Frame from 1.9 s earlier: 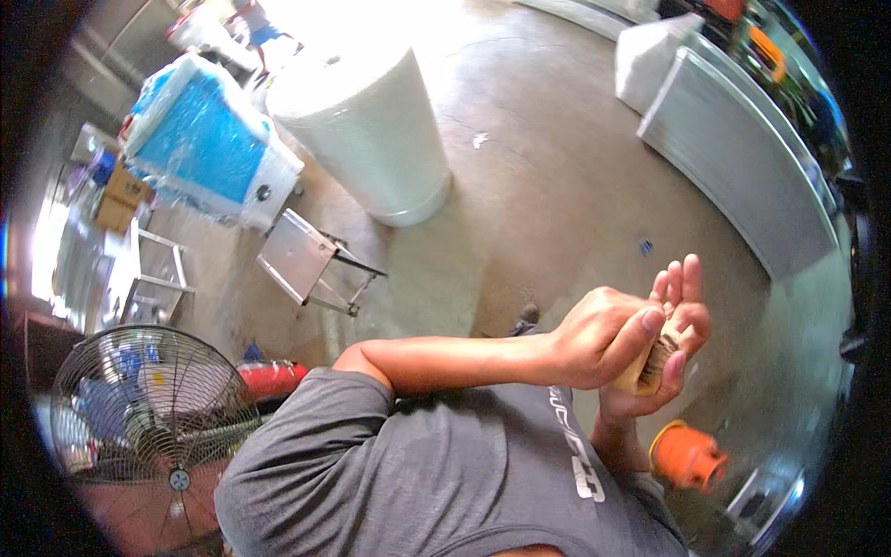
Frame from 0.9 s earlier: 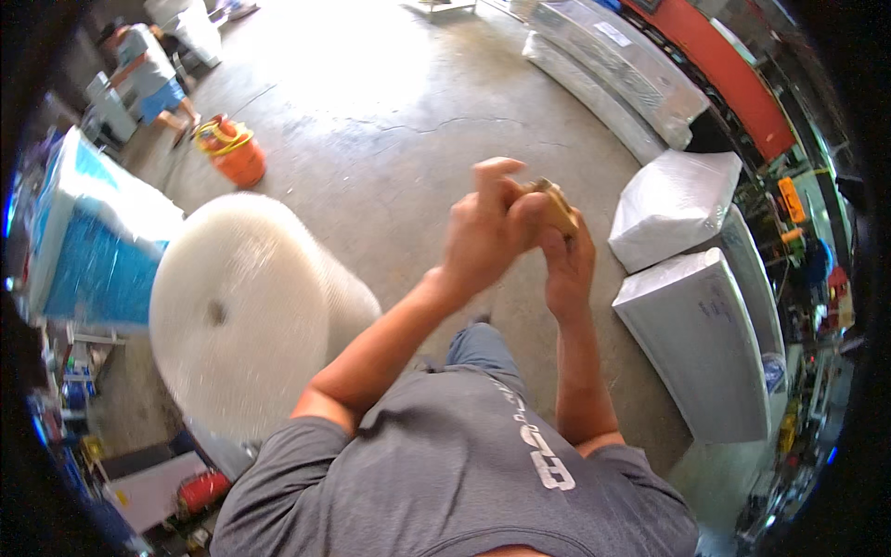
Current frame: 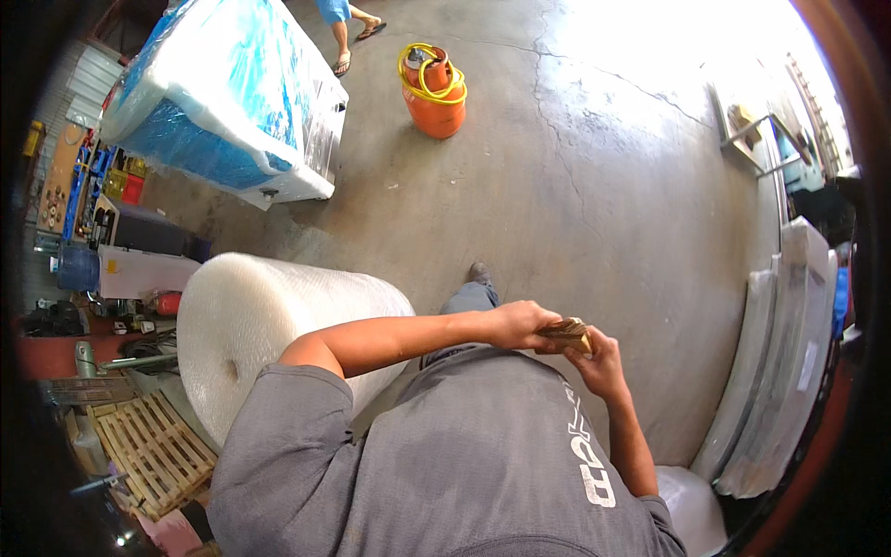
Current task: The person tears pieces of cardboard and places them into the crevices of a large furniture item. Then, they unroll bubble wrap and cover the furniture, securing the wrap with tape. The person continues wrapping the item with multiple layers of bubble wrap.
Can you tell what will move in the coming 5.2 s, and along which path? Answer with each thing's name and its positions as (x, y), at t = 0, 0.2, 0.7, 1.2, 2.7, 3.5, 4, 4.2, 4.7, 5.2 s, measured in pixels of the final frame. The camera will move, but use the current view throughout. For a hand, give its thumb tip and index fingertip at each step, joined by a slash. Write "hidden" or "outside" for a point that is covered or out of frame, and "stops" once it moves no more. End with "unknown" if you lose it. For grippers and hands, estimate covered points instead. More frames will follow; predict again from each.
brown cardboard piece: (568, 334) (560, 250) (529, 104) (533, 56) (398, 2) (411, 18) (415, 78) (357, 33) (344, 56) (358, 46)
brown cardboard piece: hidden hidden hidden hidden (376, 27) (394, 36) (284, 234) (233, 375) (231, 323) (231, 323)
left hand: (552, 351)/(554, 336) (554, 264)/(549, 252) (535, 108)/(528, 109) (545, 60)/(538, 71) (378, 28)/(372, 35) (377, 17)/(372, 26) (275, 250)/(273, 263) (203, 405)/(219, 410) (336, 69)/(323, 79) (350, 46)/(341, 46)
right hand: (565, 345)/(571, 333) (559, 267)/(565, 255) (521, 94)/(540, 101) (520, 47)/(538, 48) outside/(388, 1) (391, 21)/(383, 24) (420, 63)/(416, 66) (346, 15)/(352, 27) (351, 39)/(346, 46) (364, 37)/(357, 47)

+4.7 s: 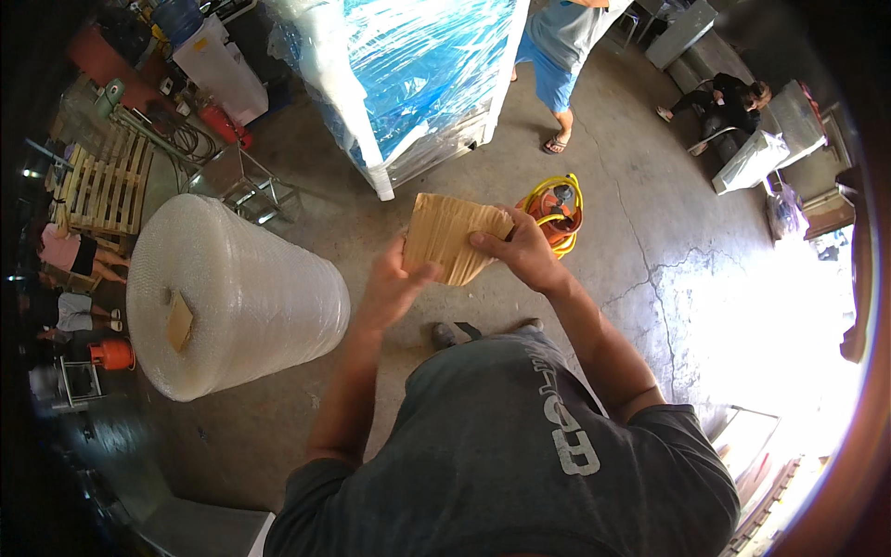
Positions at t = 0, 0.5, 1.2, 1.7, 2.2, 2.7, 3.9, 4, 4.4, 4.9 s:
brown cardboard piece: (452, 238) (466, 258) (493, 272) (491, 268) (501, 270) (481, 169) (462, 159) (466, 147) (469, 135) (469, 134)
left hand: (422, 256)/(415, 227) (455, 260)/(457, 234) (447, 286)/(490, 267) (480, 271)/(479, 274) (495, 261)/(493, 262) (475, 182)/(472, 183) (452, 164)/(455, 158) (457, 154)/(458, 147) (458, 144)/(452, 142) (468, 136)/(465, 134)
right hand: (477, 235)/(474, 219) (486, 255)/(474, 243) (508, 256)/(494, 253) (503, 254)/(502, 246) (507, 260)/(511, 269) (488, 180)/(484, 180) (444, 142)/(451, 136) (445, 142)/(450, 136) (447, 140)/(447, 135) (467, 147)/(471, 143)

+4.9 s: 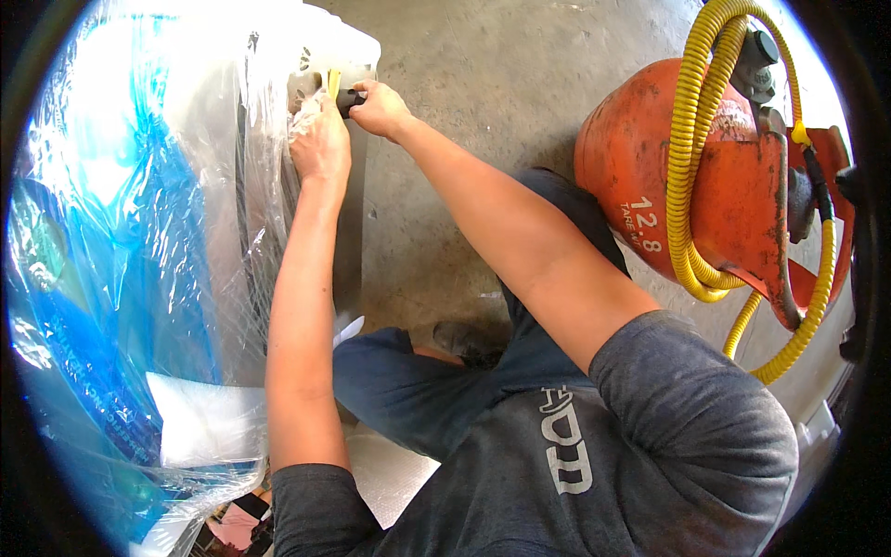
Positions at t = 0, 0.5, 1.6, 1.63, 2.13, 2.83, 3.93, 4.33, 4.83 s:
brown cardboard piece: (331, 86) (329, 83) (322, 90) (321, 90) hidden hidden (321, 105) stops
brown cardboard piece: hidden hidden hidden hidden hidden hidden (406, 222) (419, 193) (418, 162)
left hand: (325, 101)/(319, 102) (329, 106)/(328, 108) (328, 128)/(324, 124) (328, 127)/(325, 123) (386, 456)/(377, 427) outside (360, 285)/(362, 265) (389, 245)/(366, 228) (401, 213)/(363, 186)
right hand: (356, 109)/(356, 88) (355, 111)/(356, 98) (343, 83)/(341, 74) (345, 83)/(342, 74) (437, 152)/(441, 150) (452, 163)/(451, 155) (367, 255)/(368, 242) (383, 209)/(386, 195) (385, 168)/(378, 169)

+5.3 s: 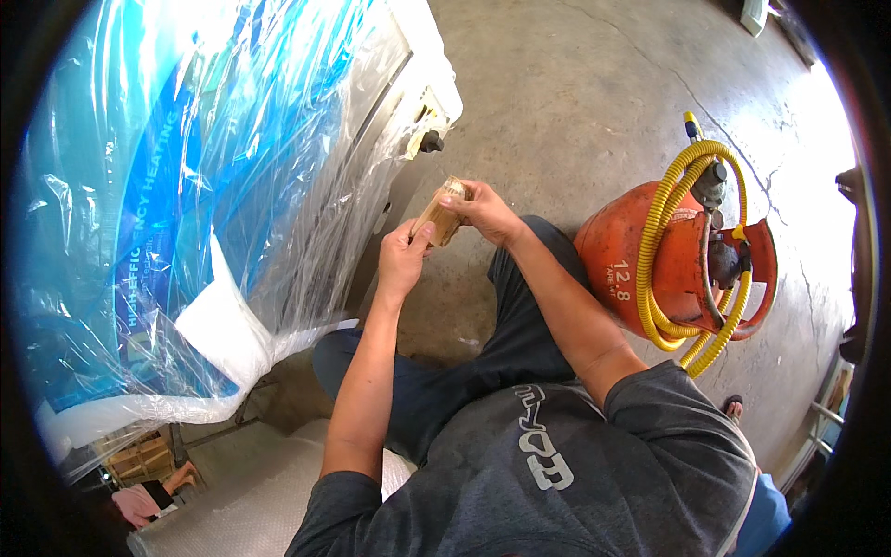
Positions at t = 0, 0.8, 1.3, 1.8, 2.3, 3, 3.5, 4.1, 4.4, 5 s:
brown cardboard piece: (441, 213) (440, 173) (427, 161) (425, 161) (421, 161) (422, 160) (431, 146) (425, 161) (426, 162) (418, 165)
left hand: (429, 222)/(433, 226) (435, 182)/(436, 188) (425, 164)/(424, 173) (419, 172)/(411, 162) (418, 191)/(417, 161) (415, 195)/(411, 161) (417, 154)/(410, 135) (415, 136)/(415, 138) (415, 139)/(412, 141) (404, 172)/(398, 147)
right hand: (441, 200)/(437, 195) (440, 166)/(443, 169) (436, 154)/(442, 149) (433, 153)/(438, 147) (429, 153)/(432, 151) (435, 145)/(438, 147) (432, 147)/(436, 149) (431, 143)/(435, 145) (429, 144)/(431, 143) (427, 156)/(429, 151)

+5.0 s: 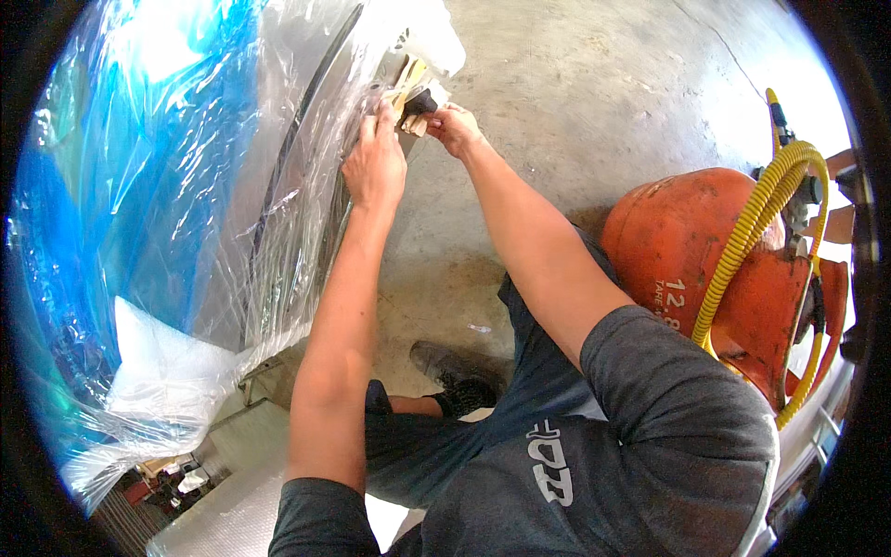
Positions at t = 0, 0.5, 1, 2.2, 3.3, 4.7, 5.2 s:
brown cardboard piece: (416, 123) (427, 127) (445, 158) (436, 128) (438, 122) (434, 140) (420, 130)
left hand: (393, 136)/(383, 105) (416, 152)/(404, 137) (429, 152)/(428, 149) (431, 141)/(429, 141) (419, 117)/(415, 125) (427, 154)/(412, 143) (410, 128)/(410, 141)
right hand: (426, 112)/(429, 106) (429, 121)/(431, 116) (438, 147)/(441, 147) (446, 112)/(461, 92) (424, 114)/(442, 105) (452, 115)/(449, 126) (417, 115)/(422, 117)

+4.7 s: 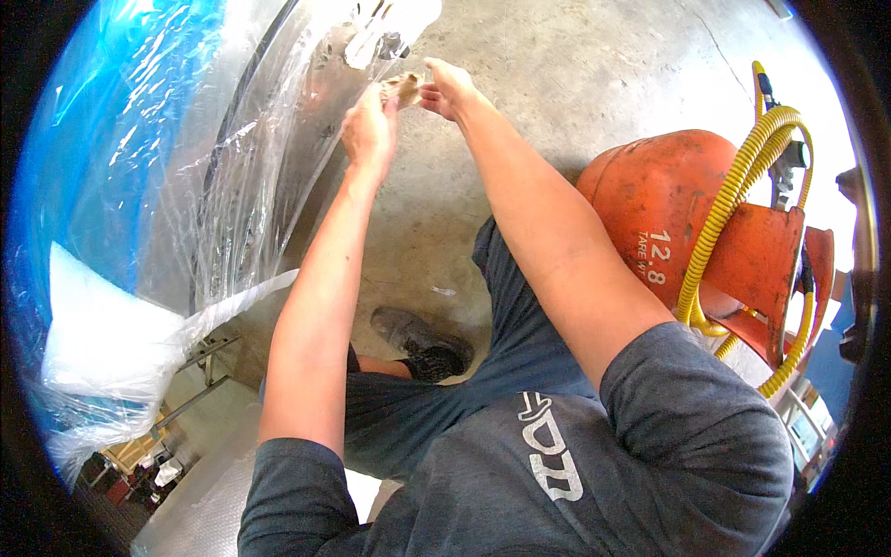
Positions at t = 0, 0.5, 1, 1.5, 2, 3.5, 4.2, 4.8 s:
brown cardboard piece: (402, 91) (388, 81) (379, 71) (392, 66) (386, 65) (389, 63) hidden hidden
left hand: (394, 104)/(380, 93) (378, 78)/(377, 93) (370, 73)/(369, 89) (388, 47)/(383, 32) (377, 36)/(376, 36) (402, 232)/(399, 211) outside unknown
right hand: (423, 67)/(419, 78) (386, 66)/(391, 70) (391, 57)/(388, 60) (395, 57)/(397, 57) (402, 49)/(403, 49) (396, 48)/(405, 54) outside/(234, 553) unknown

